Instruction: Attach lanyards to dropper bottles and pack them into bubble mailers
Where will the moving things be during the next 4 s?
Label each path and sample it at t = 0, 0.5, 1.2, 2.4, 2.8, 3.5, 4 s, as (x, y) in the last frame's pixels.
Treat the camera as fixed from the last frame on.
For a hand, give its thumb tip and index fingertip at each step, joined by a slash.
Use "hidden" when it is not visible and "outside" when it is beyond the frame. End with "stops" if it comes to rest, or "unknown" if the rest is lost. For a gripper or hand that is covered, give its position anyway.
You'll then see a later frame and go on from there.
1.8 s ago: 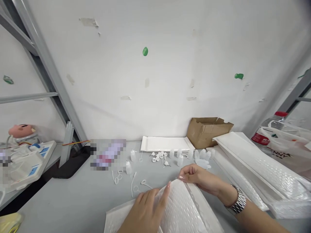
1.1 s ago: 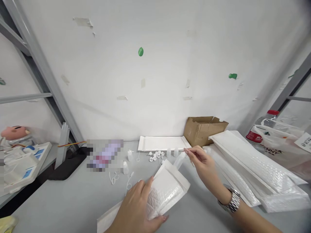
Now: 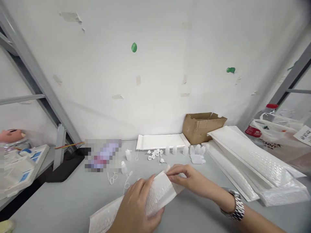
white bubble mailer: (141, 203) (150, 209) (123, 191) (117, 202) (116, 201) (114, 203) (122, 198)
small dropper bottle with lanyard: (124, 168) (124, 168) (156, 151) hidden hidden hidden hidden
small dropper bottle with lanyard: (128, 155) (128, 155) (128, 155) (128, 155) (139, 142) hidden hidden
left hand: (155, 205)/(156, 176) (162, 223)/(165, 185) (145, 179)/(136, 159) (147, 183)/(140, 160) (145, 181)/(138, 160) (144, 178)/(138, 159) (135, 165)/(127, 151)
right hand: (169, 175)/(164, 178) (132, 166)/(128, 155) (156, 141)/(160, 149) (127, 149)/(127, 146) (141, 137)/(144, 140) (141, 159)/(145, 166) (154, 194)/(149, 165)

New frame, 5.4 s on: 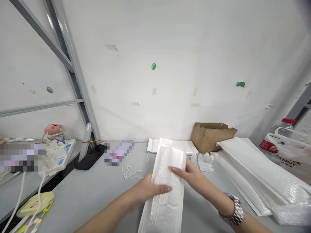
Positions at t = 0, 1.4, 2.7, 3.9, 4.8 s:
white bubble mailer: (165, 191) hidden (265, 162) stops
small translucent dropper bottle: (176, 155) (176, 155) (176, 155) (176, 153) (172, 176)
thin white lanyard: hidden hidden hidden (141, 176) (154, 167)
thin white lanyard: (154, 181) (154, 181) (154, 181) (154, 181) (147, 171)
left hand: (170, 186)/(173, 177) (156, 166)/(161, 171) (158, 170)/(164, 175) (149, 181)/(147, 175) (152, 167)/(152, 165)

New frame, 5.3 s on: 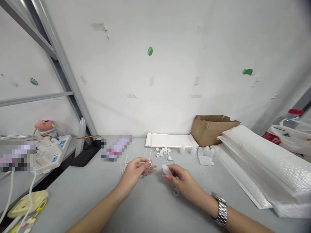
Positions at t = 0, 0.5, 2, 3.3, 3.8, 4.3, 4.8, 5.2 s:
small translucent dropper bottle: (167, 171) (161, 177) (162, 176) (164, 175) (165, 178) (166, 175) (167, 172) (164, 177)
thin white lanyard: (150, 160) (152, 161) (153, 161) (148, 163) (148, 168) (149, 167) (155, 157) (152, 160)
thin white lanyard: (145, 174) (146, 178) (159, 189) stops
left hand: (152, 160)/(150, 164) (155, 164)/(156, 168) (159, 165)/(164, 164) (158, 165)/(165, 174) (159, 168)/(165, 177) (160, 166)/(166, 173) (161, 166)/(168, 161) (160, 165)/(167, 166)
right hand: (163, 174)/(164, 175) (159, 181)/(158, 182) (160, 179)/(159, 177) (165, 173)/(162, 182) (165, 174)/(164, 187) (161, 176)/(164, 178) (170, 168)/(165, 181) (167, 174)/(164, 187)

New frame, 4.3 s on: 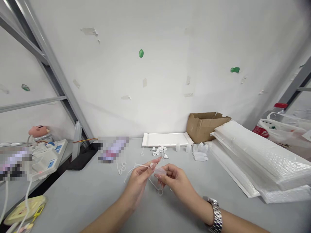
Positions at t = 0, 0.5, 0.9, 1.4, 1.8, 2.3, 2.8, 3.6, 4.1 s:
small translucent dropper bottle: (159, 172) (160, 168) (158, 174) (159, 170) (159, 174) (181, 148) (179, 150) (165, 167) (166, 167)
thin white lanyard: (144, 166) (150, 156) (146, 159) (149, 160) (150, 165) hidden hidden (153, 158) (152, 165)
small white nozzle cap: hidden hidden hidden hidden hidden hidden (160, 150) (161, 160) (161, 162)
left hand: (154, 164)/(160, 170) (155, 163)/(163, 159) (154, 163)/(161, 164) (150, 159)/(162, 159) (154, 162)/(164, 166) (164, 158)/(171, 156) (162, 158)/(165, 163) (160, 158)/(159, 156) (162, 159)/(163, 158)
right hand: (155, 173)/(159, 175) (163, 165)/(159, 177) (161, 171)/(158, 183) (162, 168)/(160, 183) (164, 168)/(160, 183) (183, 146)/(179, 154) (182, 148)/(177, 156) (167, 167)/(163, 176) (167, 168)/(166, 177)

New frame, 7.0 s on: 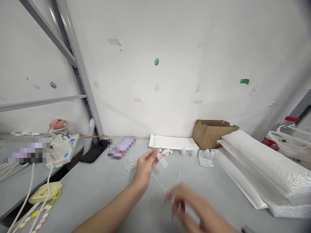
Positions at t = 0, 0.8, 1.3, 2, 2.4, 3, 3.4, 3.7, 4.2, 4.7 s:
small translucent dropper bottle: (163, 161) (171, 167) (173, 168) (170, 167) (171, 167) (170, 166) (172, 165) (173, 166) (173, 173) (174, 160)
thin white lanyard: (156, 153) (164, 159) (163, 159) (160, 157) (164, 160) (166, 164) (164, 158) (165, 156) (163, 162) (166, 160)
small white nozzle cap: (158, 156) (167, 162) (168, 163) (166, 161) (167, 163) (167, 162) (167, 161) (168, 160) (170, 168) (170, 156)
left hand: (158, 151)/(158, 150) (167, 159)/(169, 159) (167, 159)/(168, 158) (164, 157)/(167, 157) (166, 158)/(167, 158) (167, 158)/(167, 157) (167, 158)/(167, 158) (169, 159)/(169, 159) (171, 161)/(172, 162) (169, 161)/(170, 163)
right hand: (173, 188)/(164, 181) (173, 166)/(171, 172) (175, 162)/(171, 170) (174, 164)/(170, 175) (171, 166)/(171, 176) (173, 163)/(172, 171) (171, 166)/(173, 171) (175, 160)/(173, 178) (174, 169)/(173, 180) (175, 161)/(175, 168)

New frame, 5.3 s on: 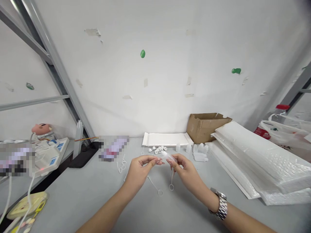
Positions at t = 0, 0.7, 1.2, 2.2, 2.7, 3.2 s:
small translucent dropper bottle: (168, 157) (169, 157) (166, 164) (165, 166) (165, 167) (164, 169)
thin white lanyard: (158, 157) (159, 151) (152, 156) (152, 162) stops
small white nozzle cap: (163, 153) (164, 153) (159, 160) (158, 162) (158, 163) (157, 164)
left hand: (160, 158)/(162, 160) (150, 153)/(154, 147) (150, 151)/(152, 149) (152, 153)/(155, 153) (153, 154)/(155, 154) (155, 156)/(157, 154)
right hand: (169, 158)/(169, 164) (169, 159)/(169, 163) (165, 169)/(165, 166) (164, 170)/(164, 169) (163, 171)/(164, 172) (163, 172)/(163, 175)

